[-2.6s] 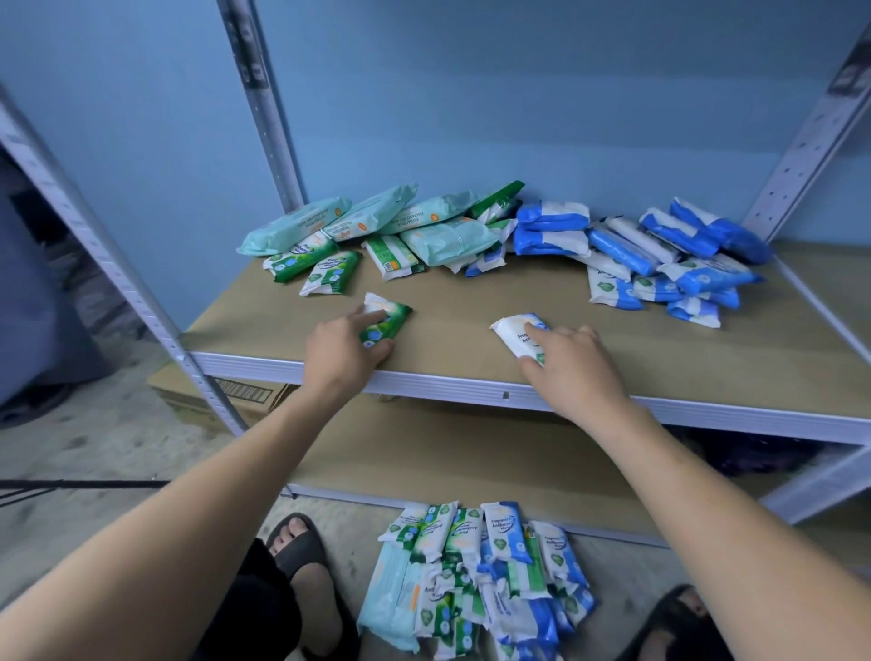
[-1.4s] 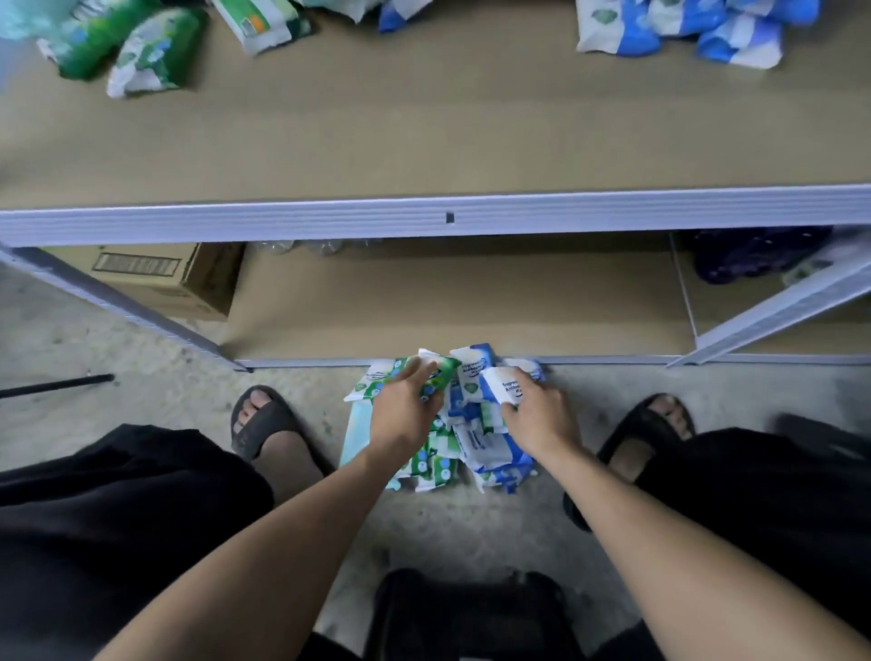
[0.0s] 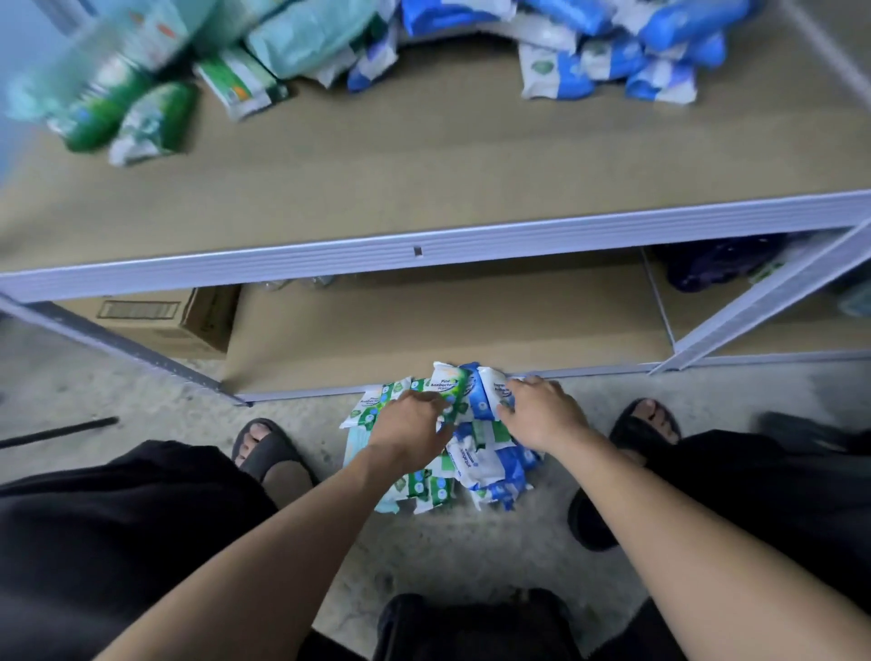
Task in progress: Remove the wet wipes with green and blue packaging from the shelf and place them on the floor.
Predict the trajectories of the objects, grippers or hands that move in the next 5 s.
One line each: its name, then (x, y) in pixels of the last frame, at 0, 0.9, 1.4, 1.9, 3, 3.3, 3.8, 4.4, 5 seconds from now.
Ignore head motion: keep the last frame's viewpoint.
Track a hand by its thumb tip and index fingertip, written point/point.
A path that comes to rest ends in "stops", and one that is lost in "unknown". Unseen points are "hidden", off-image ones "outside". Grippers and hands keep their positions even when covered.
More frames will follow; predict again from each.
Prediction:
small blue and white wipes pack: (554, 74) (554, 74) (554, 74) (555, 71) (523, 105) (506, 148) (426, 274) (410, 382) (409, 387)
small blue and white wipes pack: (680, 19) (680, 19) (679, 19) (690, 22) (660, 106) (615, 160) (514, 292) (466, 379) (456, 380)
left hand: (451, 420)/(449, 394) (559, 150)/(550, 106) (580, 92)/(568, 62) (609, 60)/(568, 67) (529, 122)/(526, 81) (522, 173)/(511, 132) (424, 326)/(425, 280) (412, 399)/(409, 381) (410, 398)/(400, 379)
right hand: (500, 402)/(510, 386) (642, 104)/(647, 70) (650, 47)/(656, 1) (658, 36)/(684, 48) (670, 138)/(680, 78) (623, 185)/(625, 137) (516, 348)/(528, 264) (467, 401)/(472, 357) (452, 391)/(460, 366)

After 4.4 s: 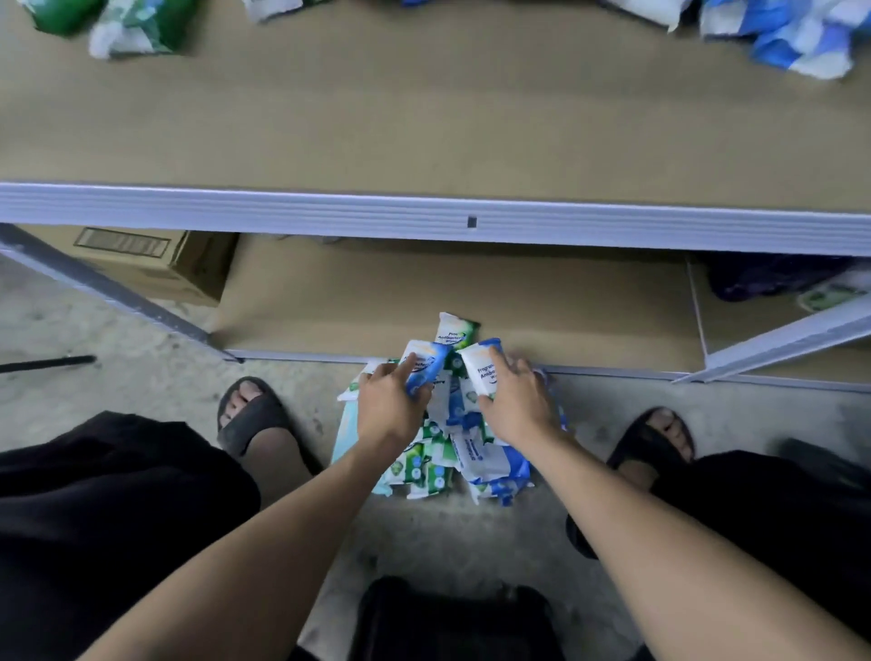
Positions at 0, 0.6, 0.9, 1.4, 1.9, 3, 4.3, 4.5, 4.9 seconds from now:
small blue and white wipes pack: (422, 364) (417, 367) (417, 378) (409, 379) stops
small blue and white wipes pack: (483, 368) (471, 368) (478, 384) (491, 387) hidden (497, 382) stops
small green and white wipes pack: (143, 25) (143, 25) (143, 25) (143, 25) (143, 25) outside outside outside (156, 13)
small green striped wipes pack: outside outside outside outside outside outside (261, 20) stops
left hand: (423, 385)/(422, 363) (419, 381)/(409, 358) (422, 393)/(410, 369) (428, 402)/(404, 376) (389, 413)/(376, 376) (162, 62)/outside outside (167, 13)/outside (162, 41)/(125, 3)
right hand: (483, 394)/(494, 346) (465, 379)/(475, 352) (471, 401)/(484, 369) (479, 404)/(493, 382) (426, 393)/(442, 373) (205, 0)/outside (230, 59)/(252, 46) (250, 63)/(264, 34) (239, 46)/outside

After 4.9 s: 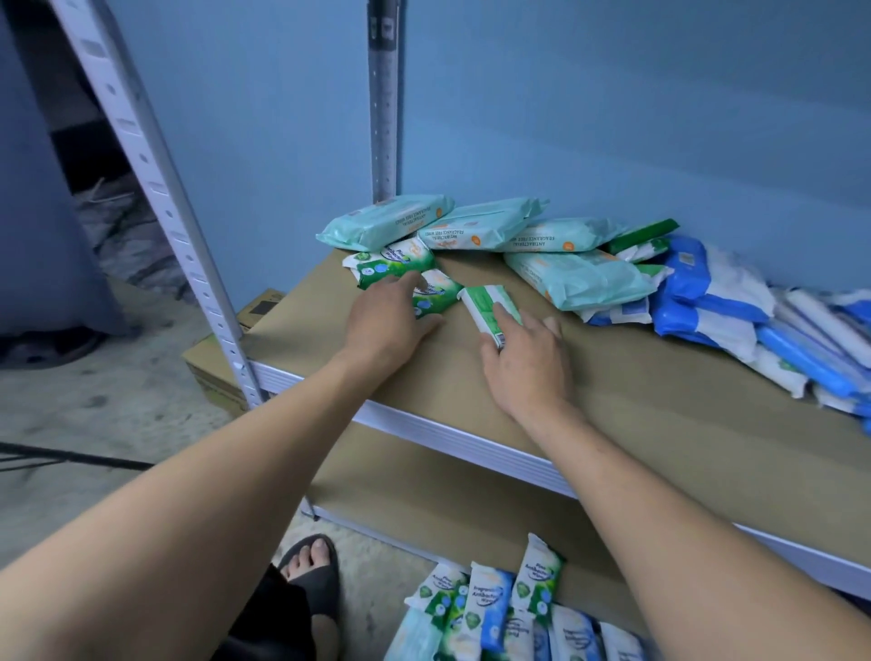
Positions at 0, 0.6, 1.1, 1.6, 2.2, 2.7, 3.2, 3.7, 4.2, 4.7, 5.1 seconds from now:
small green and white wipes pack: (431, 292) (460, 384) (504, 513) (486, 616) (534, 637) (531, 624) stops
small green striped wipes pack: (490, 311) (528, 431) (557, 586) (581, 660) (587, 659) (584, 647) stops
large blue and white wipes pack: (719, 278) (719, 278) (719, 278) (719, 278) (719, 278) (719, 278) (719, 278) (719, 278) (719, 278) (734, 267) (709, 266)
left hand: (438, 314)/(422, 287) (468, 435)/(468, 387) (525, 604)/(523, 545) outside/(492, 615) outside/(552, 637) outside/(552, 656) outside/(630, 626) (758, 485)/(731, 425) (740, 358)/(721, 306) (803, 307)/(739, 264) (770, 292)/(721, 251)
right hand: (490, 332)/(502, 300) (550, 481)/(550, 422) outside/(591, 583) outside/(613, 654) outside outside outside/(716, 633) outside outside outside outside

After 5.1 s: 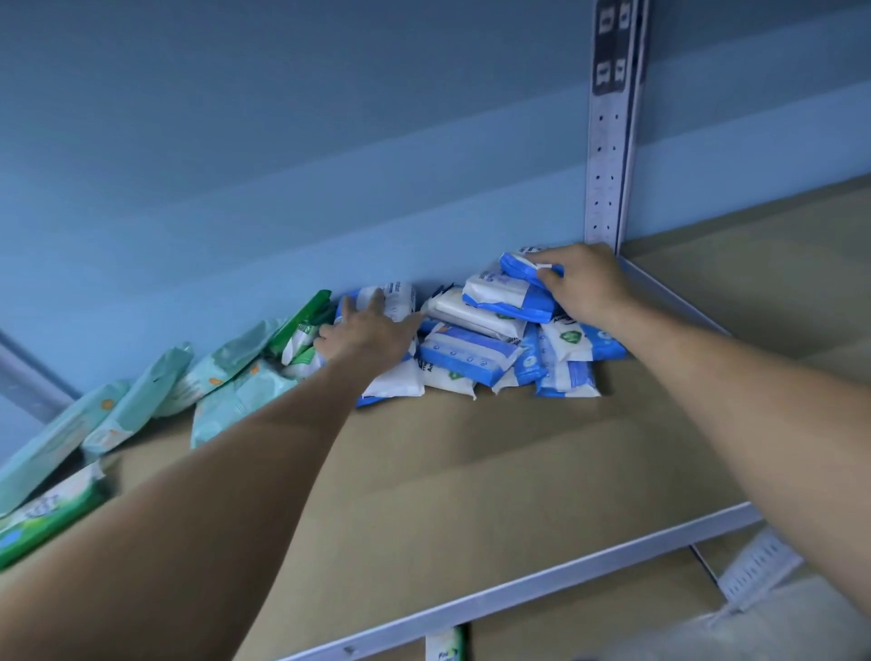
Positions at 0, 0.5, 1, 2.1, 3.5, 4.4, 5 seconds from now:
large blue and white wipes pack: (377, 311) (377, 311) (380, 315) (326, 511) outside outside outside
large blue and white wipes pack: (547, 266) (547, 267) (561, 265) (491, 476) outside outside outside
left hand: (419, 313)/(377, 293) (410, 325)/(377, 291) (403, 328)/(388, 290) (345, 562)/(295, 495) outside outside outside
right hand: (540, 268)/(529, 256) (547, 275)/(552, 253) (574, 264)/(580, 271) (460, 519)/(493, 475) outside outside outside

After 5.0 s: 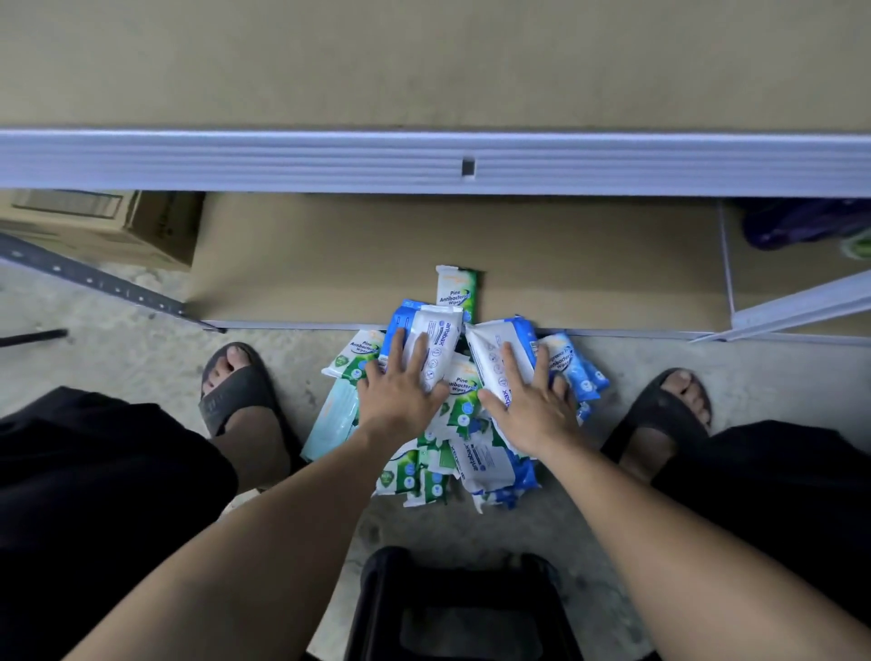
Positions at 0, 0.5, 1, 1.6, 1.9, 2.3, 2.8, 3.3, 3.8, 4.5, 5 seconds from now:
large blue and white wipes pack: (506, 361) (514, 345) stops
left hand: (447, 381)/(421, 334) (440, 411)/(415, 368) (367, 360)/(337, 287) outside outside outside outside outside outside outside outside
right hand: (483, 387)/(509, 342) (483, 407)/(505, 374) (452, 353)/(477, 245) outside outside outside outside outside outside outside outside

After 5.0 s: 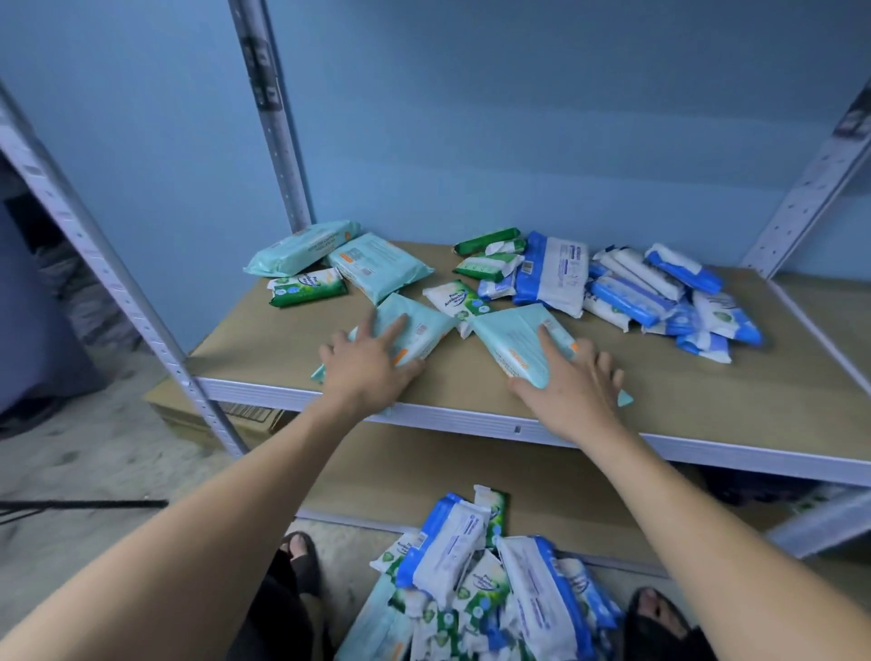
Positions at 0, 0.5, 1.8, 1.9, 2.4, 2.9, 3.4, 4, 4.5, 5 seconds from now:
large teal wipes pack: (395, 341) (404, 434) (443, 528) (443, 529) (441, 537) stops
large teal wipes pack: (535, 349) (532, 437) (515, 572) (516, 575) (521, 562) stops
small green and white wipes pack: (306, 286) (306, 286) (306, 286) (306, 286) (306, 286) (306, 286) (306, 286) (312, 286) (327, 289) (333, 309)
left hand: (421, 357)/(404, 314) (429, 486)/(411, 425) (468, 556)/(452, 523) (468, 561)/(452, 524) (470, 573)/(455, 536) (459, 542)/(446, 484) (398, 383)/(376, 355) (319, 304)/(296, 287) (335, 301)/(305, 296) (346, 321)/(326, 303)
right hand: (511, 371)/(547, 319) (515, 514)/(570, 426) (492, 579)/(521, 541) (493, 582)/(522, 543) (512, 589)/(530, 567) (502, 529)/(488, 499) (476, 379)/(470, 343) (449, 323)/(449, 301) (457, 323)/(451, 302) (453, 324)/(459, 298)

